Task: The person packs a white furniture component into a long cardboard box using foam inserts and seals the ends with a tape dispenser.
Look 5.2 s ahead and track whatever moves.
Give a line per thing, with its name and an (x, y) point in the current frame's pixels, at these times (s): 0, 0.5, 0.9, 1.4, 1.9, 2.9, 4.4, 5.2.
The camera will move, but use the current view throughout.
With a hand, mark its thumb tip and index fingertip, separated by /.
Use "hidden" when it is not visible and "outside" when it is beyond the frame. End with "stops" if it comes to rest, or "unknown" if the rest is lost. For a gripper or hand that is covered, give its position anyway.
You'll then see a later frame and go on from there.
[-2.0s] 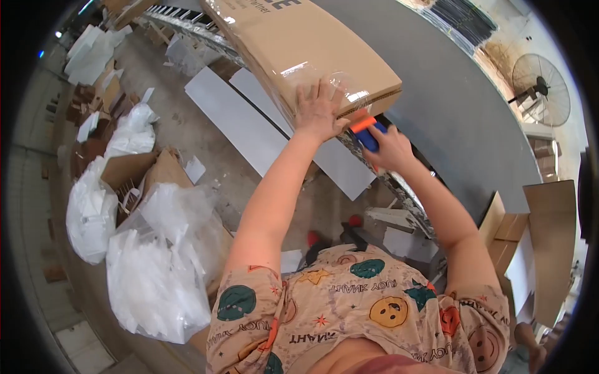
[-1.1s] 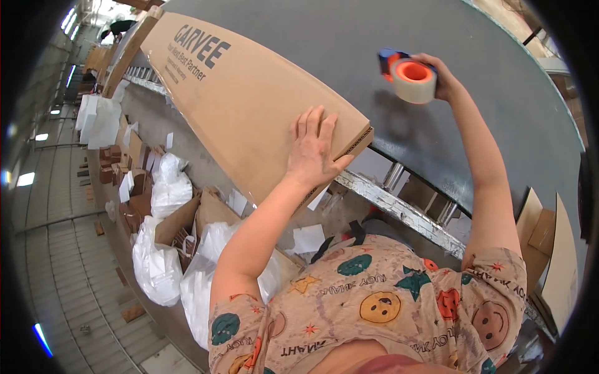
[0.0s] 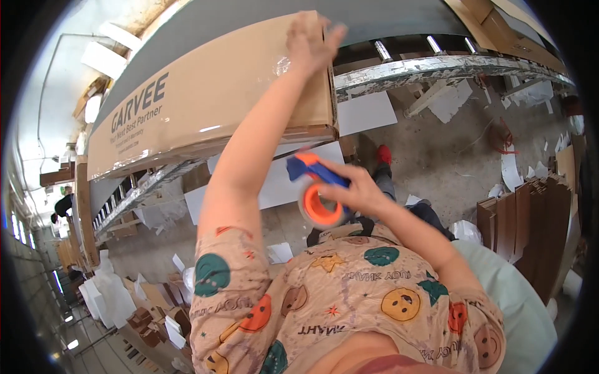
blue and orange tape dispenser: (320, 190) (390, 154) (351, 24) (305, 55) (329, 63) (259, 200) (119, 139) (104, 152)
long GARVEE cardboard box: (220, 103) (232, 70) (220, 69) (211, 44) (209, 83) (189, 102) (189, 102) (179, 107)
left hand: (341, 32)/(320, 22) (319, 124)/(305, 66) (300, 34)/(292, 36) (275, 39)/(276, 38) (268, 30)/(267, 35) (213, 175)/(220, 174) (193, 263)/(196, 261) (113, 183)/(105, 175)
right hand: (322, 193)/(322, 162) (389, 145)/(377, 138) (345, 8)/(344, 17) (297, 36)/(285, 49) (332, 49)/(320, 54) (239, 196)/(239, 185) (113, 132)/(118, 130) (121, 164)/(120, 156)

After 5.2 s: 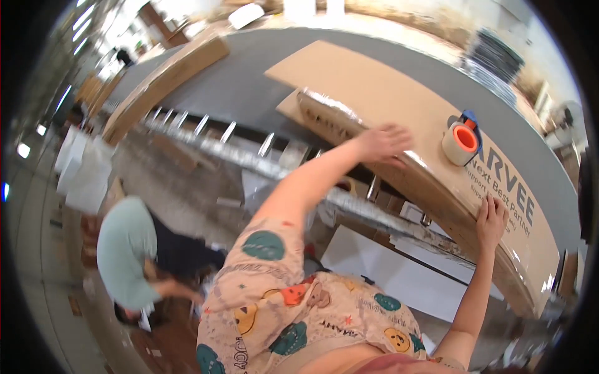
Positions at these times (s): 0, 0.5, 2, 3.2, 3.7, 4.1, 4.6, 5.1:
long GARVEE cardboard box: (426, 150) (423, 173) (406, 190) (421, 203) (398, 229) (395, 231) (405, 225) (419, 217)
left hand: (402, 168)/(411, 143) (292, 91)/(279, 89) (321, 135)/(310, 142) (301, 226)/(319, 221) (303, 231)/(313, 232) (294, 234)/(302, 231) (257, 230)/(287, 206) (267, 220)/(298, 203)
right hand: (483, 202)/(490, 194) (502, 218)/(506, 217) (457, 214)/(470, 211) (313, 273)/(322, 253) (311, 271)/(317, 251) (273, 271)/(277, 260) (287, 253)/(285, 245) (316, 217)/(328, 214)

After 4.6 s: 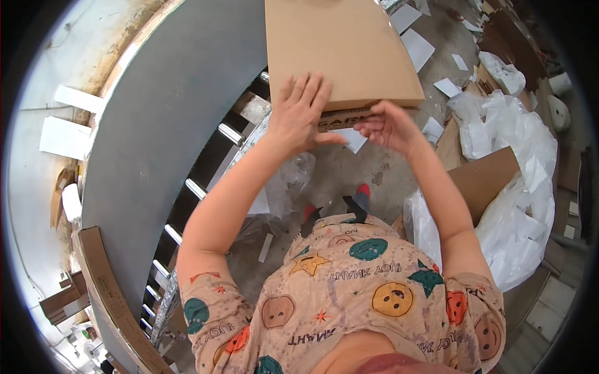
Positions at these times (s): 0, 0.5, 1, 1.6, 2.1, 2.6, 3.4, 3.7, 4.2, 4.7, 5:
blue and orange tape dispenser: outside outside (310, 3) (442, 162) (358, 118) (343, 174) (376, 188) (444, 152) (290, 193) (321, 226) (412, 179)
long GARVEE cardboard box: (337, 56) (298, 24) (285, 16) (249, 63) (211, 81) (268, 96) (297, 78) (358, 72) (322, 88) (357, 89) (384, 87)
left hand: (343, 136)/(328, 82) (332, 126)/(326, 74) (322, 144)/(317, 91) (321, 136)/(324, 91) (304, 147)/(300, 115) (312, 145)/(345, 94) (223, 131)/(240, 121) (319, 122)/(304, 96) (360, 136)/(366, 102) (353, 187)/(384, 175) (433, 128)/(426, 113)
right hand: (374, 107)/(361, 116) (361, 30)/(353, 33) outside (443, 167)/(432, 151) (305, 131)/(330, 100) (321, 173)/(340, 173) (416, 196)/(401, 180) (473, 163)/(461, 153) (294, 217)/(313, 197) (334, 229)/(333, 219) (441, 185)/(431, 179)

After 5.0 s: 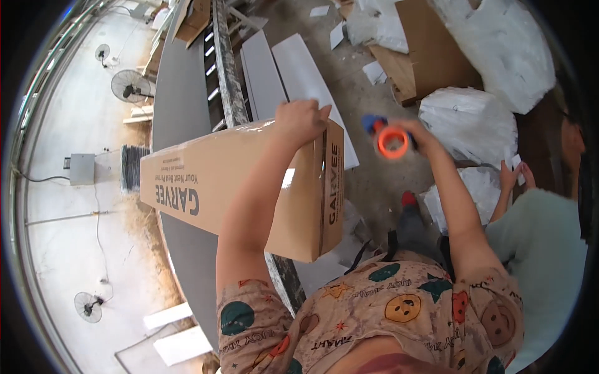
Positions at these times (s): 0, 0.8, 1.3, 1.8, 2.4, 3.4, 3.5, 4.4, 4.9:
blue and orange tape dispenser: (389, 137) (386, 130) (375, 115) (363, 110) (376, 135) (390, 185) (393, 180) (336, 300) (420, 251)
long GARVEE cardboard box: (243, 182) (268, 170) (253, 181) (262, 164) (262, 164) (274, 222) (275, 224) (297, 258) (289, 255)
left hand: (325, 115)/(312, 112) (300, 124)/(303, 130) (341, 126)/(327, 119) (333, 104)/(323, 105) (326, 124)/(323, 121) (296, 182)/(287, 181) (296, 179)/(288, 179) (367, 292)/(373, 282) (377, 205)/(365, 186)
right hand: (393, 123)/(386, 128) (378, 112)/(377, 120) (383, 90)/(370, 101) (372, 84)/(365, 99) (384, 108)/(368, 124) (397, 175)/(377, 167) (398, 174)/(380, 168) (334, 292)/(332, 279) (424, 247)/(422, 238)

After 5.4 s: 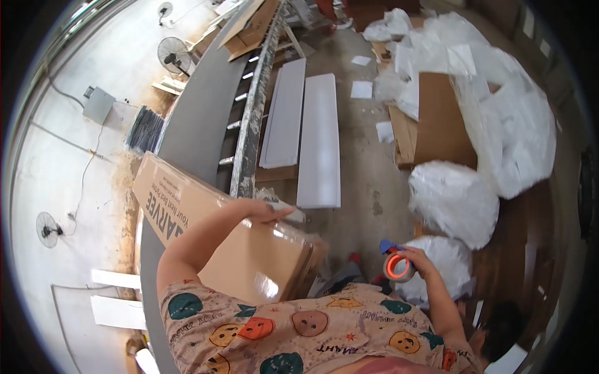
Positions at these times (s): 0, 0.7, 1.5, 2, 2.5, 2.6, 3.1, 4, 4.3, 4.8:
blue and orange tape dispenser: (396, 262) (422, 152) (353, 145) (345, 152) (313, 126) (303, 126) (314, 117) (343, 17) (317, 6) (272, 6)
long GARVEE cardboard box: (220, 229) (203, 44) stops
long GARVEE cardboard box: (251, 26) hidden hidden hidden hidden hidden hidden (247, 22) (245, 27) (235, 29)
long white foam sheet: (320, 140) (320, 140) (326, 155) (332, 173) (303, 166) (297, 167) (310, 149) (338, 52) (305, 51) (262, 47)
left hand: (295, 209)/(277, 224) (344, 164)/(337, 167) (309, 180)/(300, 186) (309, 181)/(302, 191) (279, 155)/(273, 158) (272, 153)/(266, 156) (275, 146)/(270, 152) (254, 40)/(246, 35) (224, 43)/(222, 45) (196, 40)/(191, 47)
right hand: (400, 254)/(398, 250) (428, 148)/(420, 154) (356, 147)/(354, 153) (347, 151)/(344, 156) (314, 129)/(312, 131) (304, 129)/(302, 131) (316, 117)/(315, 121) (342, 22)/(338, 22) (316, 7)/(313, 8) (271, 6)/(271, 8)

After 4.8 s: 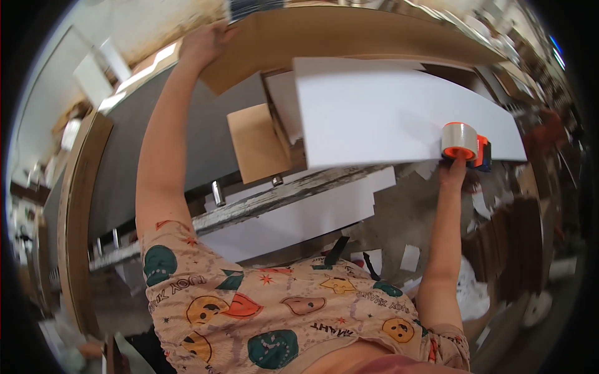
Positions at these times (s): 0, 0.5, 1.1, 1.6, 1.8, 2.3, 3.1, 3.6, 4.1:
blue and orange tape dispenser: (464, 146) (419, 82) (399, 93) (440, 192) (453, 207) (481, 176) (479, 107) (494, 98) hidden
long GARVEE cardboard box: (360, 84) (350, 90) (354, 90) (432, 98) (440, 97) (447, 95) (448, 96) (448, 93) (414, 100)
long white foam sheet: (398, 114) (364, 94) (357, 98) stops
left hand: (239, 31)/(223, 34) (223, 37)/(206, 47) (228, 53)/(227, 39) (423, 138)/(425, 124) (451, 121)/(451, 105) (444, 105)/(438, 103) (430, 111)/(421, 105) (417, 106)/(408, 96) (429, 96)/(421, 83)
right hand: (460, 146)/(458, 141) (411, 90)/(412, 94) (402, 97)/(404, 107) (442, 199)/(445, 206) (452, 213)/(454, 219) (480, 178)/(478, 182) (478, 110)/(474, 112) (478, 108)/(474, 106) (464, 96)/(458, 87)

